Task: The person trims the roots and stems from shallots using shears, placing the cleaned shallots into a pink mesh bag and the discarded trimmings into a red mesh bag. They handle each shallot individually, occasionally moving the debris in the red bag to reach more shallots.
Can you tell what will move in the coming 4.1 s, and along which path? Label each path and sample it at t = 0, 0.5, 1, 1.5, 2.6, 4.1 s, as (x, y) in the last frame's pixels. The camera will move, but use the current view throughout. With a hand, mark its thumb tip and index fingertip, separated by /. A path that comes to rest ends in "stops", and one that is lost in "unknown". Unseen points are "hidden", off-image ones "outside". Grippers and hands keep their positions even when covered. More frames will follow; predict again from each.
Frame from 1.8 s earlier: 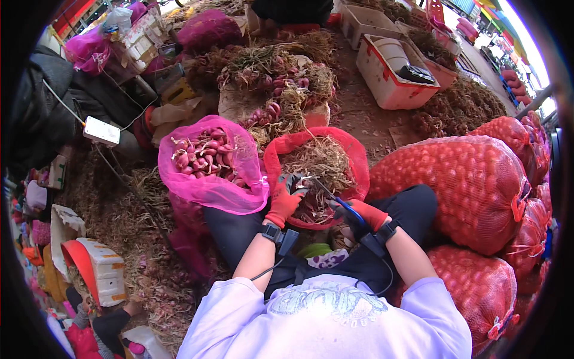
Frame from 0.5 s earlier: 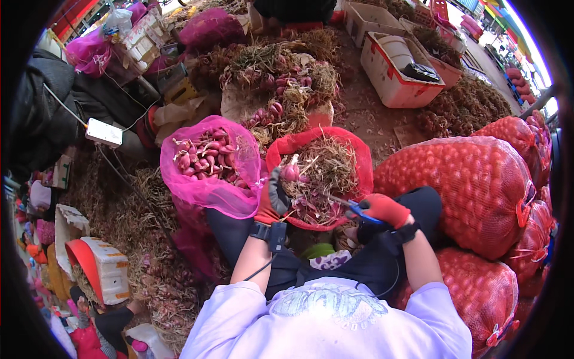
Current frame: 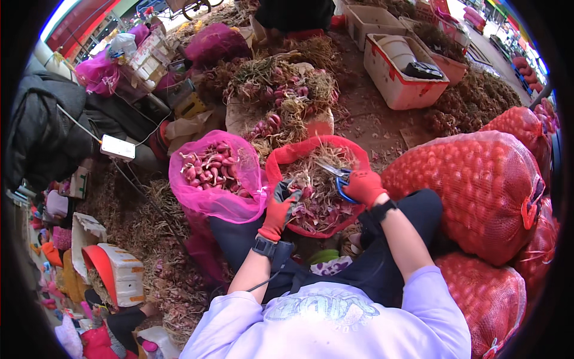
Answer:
blue-handled shears: (341, 176) (341, 172) (375, 165) (333, 150) (348, 162) (337, 175)
small cluster of purple shallots: (303, 192) (326, 188) (319, 188) (299, 198) (311, 193) (322, 197)
clump of dry shallot trimmings: hidden hidden (351, 172) (317, 170) hidden hidden
left hand: (295, 195)/(293, 181) (329, 196)/(328, 180) (317, 181)/(318, 177) (302, 198)/(302, 190) (300, 191)/(306, 183) (316, 189)/(319, 184)
right hand: (342, 186)/(352, 181) (331, 184)/(331, 177) (363, 159)/(359, 163) (343, 158)/(345, 150) (343, 172)/(354, 167) (331, 187)/(328, 187)

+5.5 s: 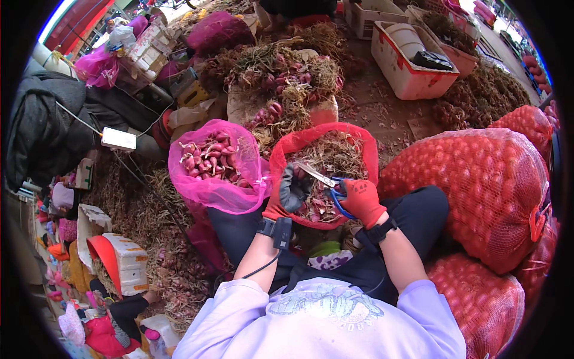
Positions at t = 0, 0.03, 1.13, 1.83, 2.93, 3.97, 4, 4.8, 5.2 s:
blue-handled shears: (332, 185) (332, 185) (336, 183) (343, 170) (342, 168) (348, 166) (349, 166) (327, 179) (327, 177)
small cluster of purple shallots: (298, 175) (298, 175) (301, 171) (327, 184) (317, 181) (324, 181) (324, 181) (293, 156) (295, 155)
left hand: (286, 165)/(294, 163) (284, 165)/(293, 164) (291, 164)/(301, 162) (319, 183)/(325, 174) (308, 180)/(314, 178) (319, 180)/(321, 176) (322, 180)/(323, 176) (282, 154)/(287, 152) (286, 153)/(288, 151)
right hand: (333, 195)/(344, 185) (333, 195)/(344, 186) (331, 195)/(340, 190) (336, 180)/(333, 178) (329, 177)/(330, 164) (334, 176)/(331, 173) (335, 176)/(332, 173) (325, 197)/(339, 187) (325, 191)/(339, 182)

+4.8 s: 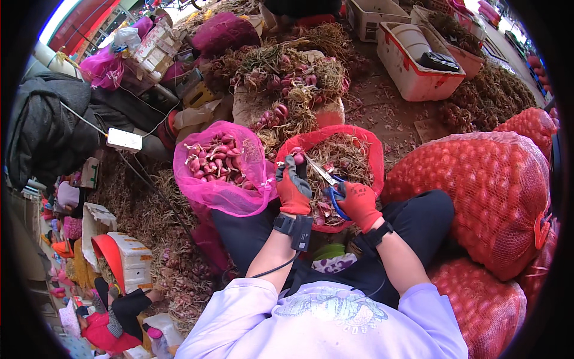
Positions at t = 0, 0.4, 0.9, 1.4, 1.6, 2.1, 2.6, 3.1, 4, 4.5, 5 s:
blue-handled shears: (332, 182) (332, 180) (344, 174) (353, 163) (369, 156) (349, 170) (338, 177) (340, 175) (344, 174) (342, 176) (330, 183)
small cluster of purple shallots: (298, 159) (299, 157) (312, 162) (326, 184) (307, 176) (327, 182) (328, 188) (309, 179) (319, 191) (314, 192) (316, 197)
left hand: (287, 156)/(291, 155) (290, 156)/(292, 154) (301, 164)/(305, 160) (313, 176)/(321, 173) (296, 170)/(307, 169) (323, 179)/(328, 174) (325, 191)/(329, 184) (306, 177)/(313, 171) (317, 189)/(324, 183) (308, 189)/(321, 185) (315, 195)/(324, 193)
right hand: (330, 200)/(344, 190) (330, 195)/(344, 185) (335, 183)/(339, 185) (342, 178)/(339, 179) (353, 168)/(348, 168) (336, 183)/(334, 182) (331, 190)/(332, 188) (333, 186)/(338, 179) (336, 179)/(339, 180) (332, 185)/(335, 179) (327, 189)/(330, 184)

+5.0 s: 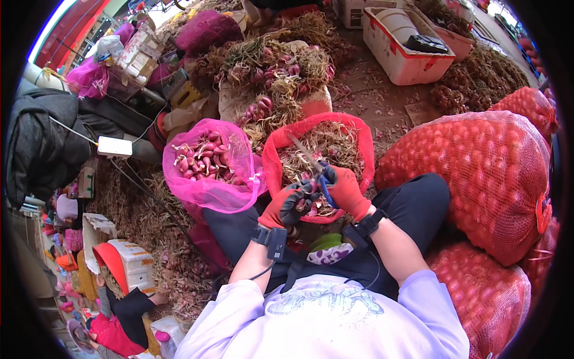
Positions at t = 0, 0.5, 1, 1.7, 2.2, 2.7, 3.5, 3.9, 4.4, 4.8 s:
blue-handled shears: (319, 173) (323, 175) (325, 172) (324, 175) (328, 167) (329, 167) (318, 173) stops
small cluster of purple shallots: (306, 188) (282, 181) (281, 170) (273, 162) (248, 169) (319, 172) (286, 170) (293, 164) (286, 162) (288, 163)
left hand: (304, 186)/(314, 183) (284, 176)/(291, 168) (287, 168)/(288, 160) (280, 161)/(276, 156) (230, 156)/(239, 148) (311, 170)/(317, 161) (282, 166)/(286, 159) (290, 167)/(288, 157) (285, 167)/(283, 158) (280, 165)/(282, 157)
right hand: (316, 179)/(319, 174) (324, 187)/(333, 173) (327, 183)/(337, 171) (322, 187)/(336, 178) (322, 179)/(331, 174) (319, 178)/(318, 172) (318, 190)/(335, 172) (319, 184)/(332, 182) (322, 186)/(334, 177) (316, 188)/(332, 182)

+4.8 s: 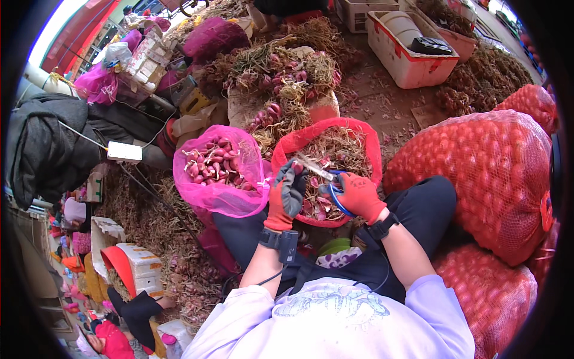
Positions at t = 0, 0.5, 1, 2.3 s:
blue-handled shears: (330, 178) (354, 158) (360, 149) (347, 164)
small cluster of purple shallots: (297, 168) (223, 165) hidden hidden
purple shallot: hidden (341, 182) (340, 181) (329, 177)
left hand: (289, 170)/(291, 162) (232, 163)/(243, 159) (337, 185)/(335, 175) (329, 182)/(322, 167)
right hand: (325, 192)/(340, 186) (343, 167)/(346, 163) (353, 156)/(360, 155) (334, 174)/(333, 173)

